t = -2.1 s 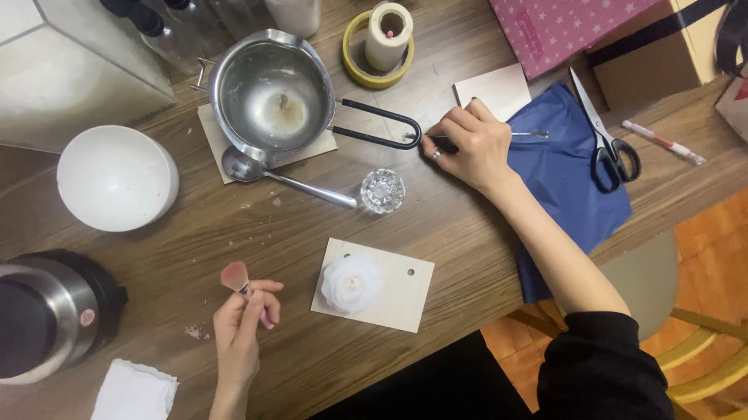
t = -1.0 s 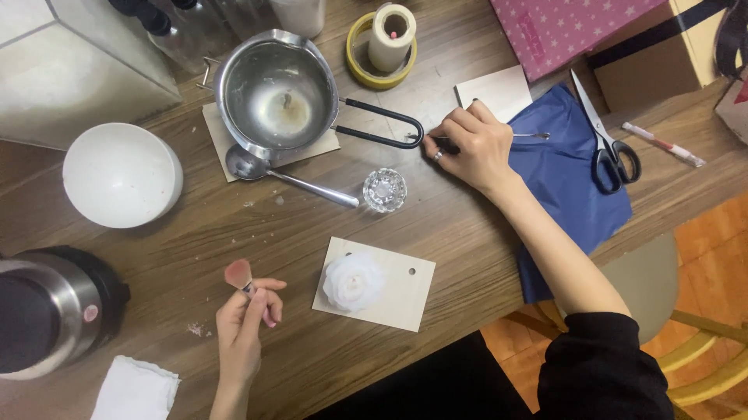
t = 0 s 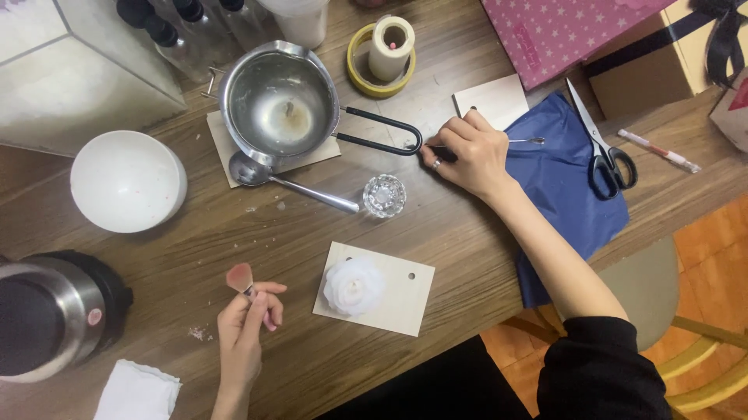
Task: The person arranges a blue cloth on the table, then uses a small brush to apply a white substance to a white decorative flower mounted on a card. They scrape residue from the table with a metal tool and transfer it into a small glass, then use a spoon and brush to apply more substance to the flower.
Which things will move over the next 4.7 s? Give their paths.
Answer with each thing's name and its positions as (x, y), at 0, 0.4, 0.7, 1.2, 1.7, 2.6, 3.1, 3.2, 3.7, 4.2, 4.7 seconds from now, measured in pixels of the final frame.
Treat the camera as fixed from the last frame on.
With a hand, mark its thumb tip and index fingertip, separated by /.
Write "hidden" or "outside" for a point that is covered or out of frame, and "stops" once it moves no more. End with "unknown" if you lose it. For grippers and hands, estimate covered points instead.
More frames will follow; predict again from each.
pink-handled makeup brush: (254, 299) (254, 299) (256, 299) (258, 297) (257, 299) (256, 298) (258, 299) (259, 299) (251, 301) (211, 331) (220, 315)
thin metal scraping tool: (476, 144) (475, 143) (474, 144) (474, 143) (476, 143) (476, 140) (471, 144) (471, 144) (371, 252) (344, 235) (350, 208)
left hand: (261, 294)/(285, 295) (261, 295)/(284, 295) (264, 294)/(286, 298) (267, 294)/(289, 295) (264, 295)/(287, 297) (263, 295)/(287, 298) (265, 295)/(288, 297) (267, 295)/(290, 296) (282, 302)/(284, 285) (238, 298)/(246, 297) (226, 295)/(227, 297)
right hand: (427, 136)/(440, 147) (425, 137)/(438, 147) (427, 134)/(441, 145) (423, 136)/(436, 147) (428, 137)/(440, 146) (427, 129)/(442, 140) (426, 138)/(438, 146) (425, 140)/(439, 148) (326, 269)/(330, 265) (302, 241)/(295, 242) (318, 205)/(319, 202)

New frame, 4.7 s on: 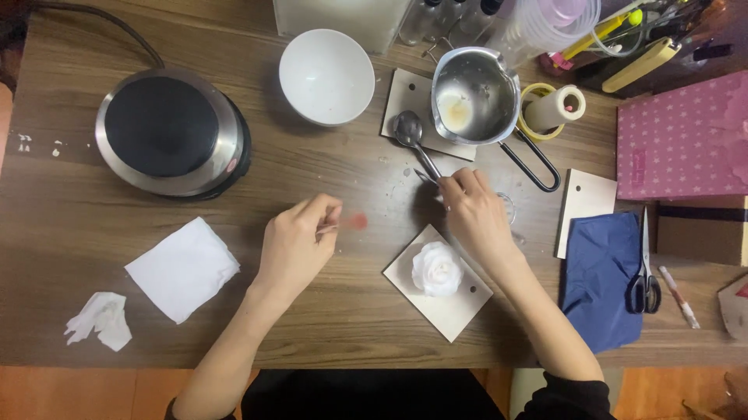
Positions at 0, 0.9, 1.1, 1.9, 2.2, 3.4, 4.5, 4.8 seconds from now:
pink-handled makeup brush: (324, 230) (346, 232) (346, 233) (358, 242) stops
left hand: (336, 217)/(336, 218) (361, 236)/(364, 227) (359, 237)/(365, 228) (373, 254)/(381, 233) (400, 216)/(400, 181) (398, 202)/(404, 172) (392, 194)/(407, 170) (393, 193)/(406, 171)
right hand: (444, 190)/(444, 188) (439, 201)/(437, 202) (440, 202)/(438, 203) (439, 201)/(440, 204) (440, 201)/(440, 205) (432, 199)/(435, 202) (435, 195)/(434, 197) (432, 193)/(429, 192)

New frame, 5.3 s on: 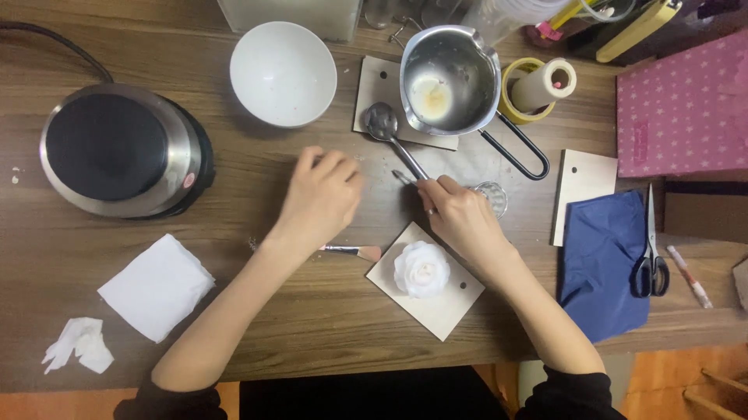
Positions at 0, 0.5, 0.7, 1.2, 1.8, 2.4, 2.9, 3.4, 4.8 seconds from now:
thin metal scraping tool: (448, 208) (445, 205) (444, 204) (444, 206) (444, 204) (433, 202) (427, 195) stops
left hand: (356, 190)/(357, 188) (369, 193)/(380, 165) (369, 192)/(384, 164) (366, 193)/(386, 167) (362, 193)/(384, 167) (337, 162)/(351, 153) (338, 198)/(360, 158) (334, 194)/(358, 159) (332, 195)/(352, 159)
right hand: (429, 199)/(426, 197) (422, 193)/(425, 197) (424, 195)/(427, 200) (424, 197)/(424, 201) (418, 190)/(421, 194) (412, 193)/(410, 194) (402, 182)/(403, 189) (401, 181)/(398, 185) (402, 183)/(396, 183)

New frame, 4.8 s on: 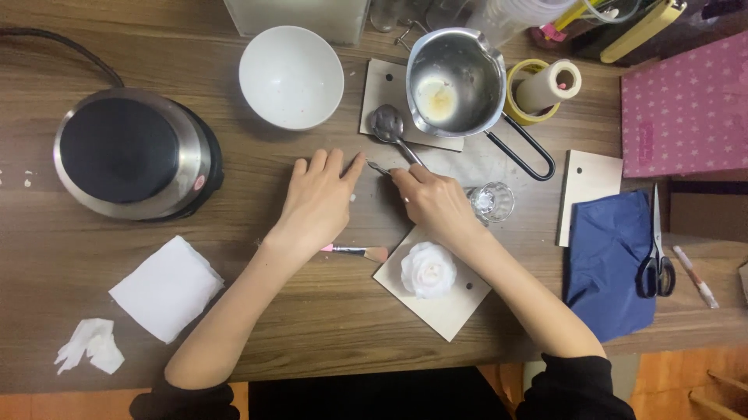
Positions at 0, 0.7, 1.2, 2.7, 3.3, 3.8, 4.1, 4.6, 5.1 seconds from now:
left hand: (338, 195)/(357, 160) (336, 198)/(357, 162) (336, 199)/(356, 162) (326, 205)/(352, 165) (334, 207)/(361, 166) (331, 210)/(359, 168) (333, 205)/(354, 166) (344, 207)/(361, 170) (349, 204)/(361, 166)

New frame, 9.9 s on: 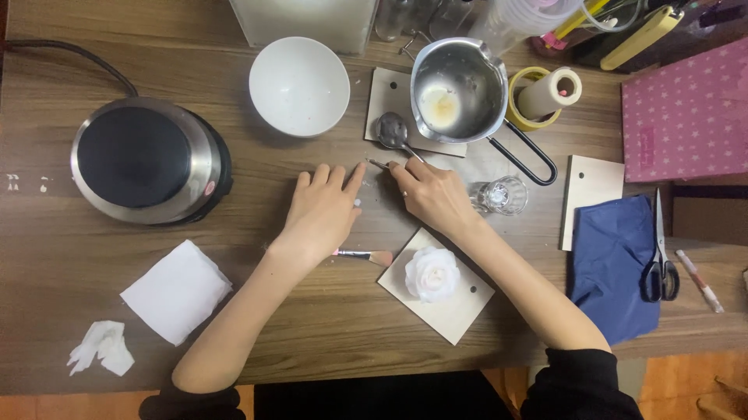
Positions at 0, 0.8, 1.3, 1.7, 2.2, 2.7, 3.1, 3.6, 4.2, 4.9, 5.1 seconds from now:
pink-handled makeup brush: (348, 253) (348, 253) (348, 253) (348, 253) (348, 253) (348, 253) (348, 253) (348, 253) (347, 252) (359, 239) (442, 253)
thin metal scraping tool: (428, 187) (429, 188) (430, 189) (427, 190) (418, 196) (453, 229) (474, 233) (487, 246) (499, 266) stops
small faceted clear glass: (501, 195) (501, 195) (501, 195) (501, 195) (501, 195) (501, 195) (501, 195) (501, 195) (501, 195) (519, 246) (521, 246)
left hand: (356, 210)/(358, 172) (355, 210)/(360, 173) (356, 209)/(360, 173) (354, 209)/(355, 171) (352, 208)/(352, 170) (372, 207)/(372, 214) (372, 212)/(372, 215) (349, 214)/(342, 221) (360, 263)/(363, 242) (381, 251)/(383, 238) (445, 253)/(445, 247)
right hand: (410, 178)/(398, 173) (410, 184)/(397, 177) (410, 185)/(396, 174) (407, 184)/(397, 178) (398, 189)/(393, 194) (423, 217)/(428, 238) (434, 219)/(438, 236) (469, 230)/(462, 224) (502, 233)/(523, 218) (496, 261)/(537, 234) (479, 279)/(494, 260)

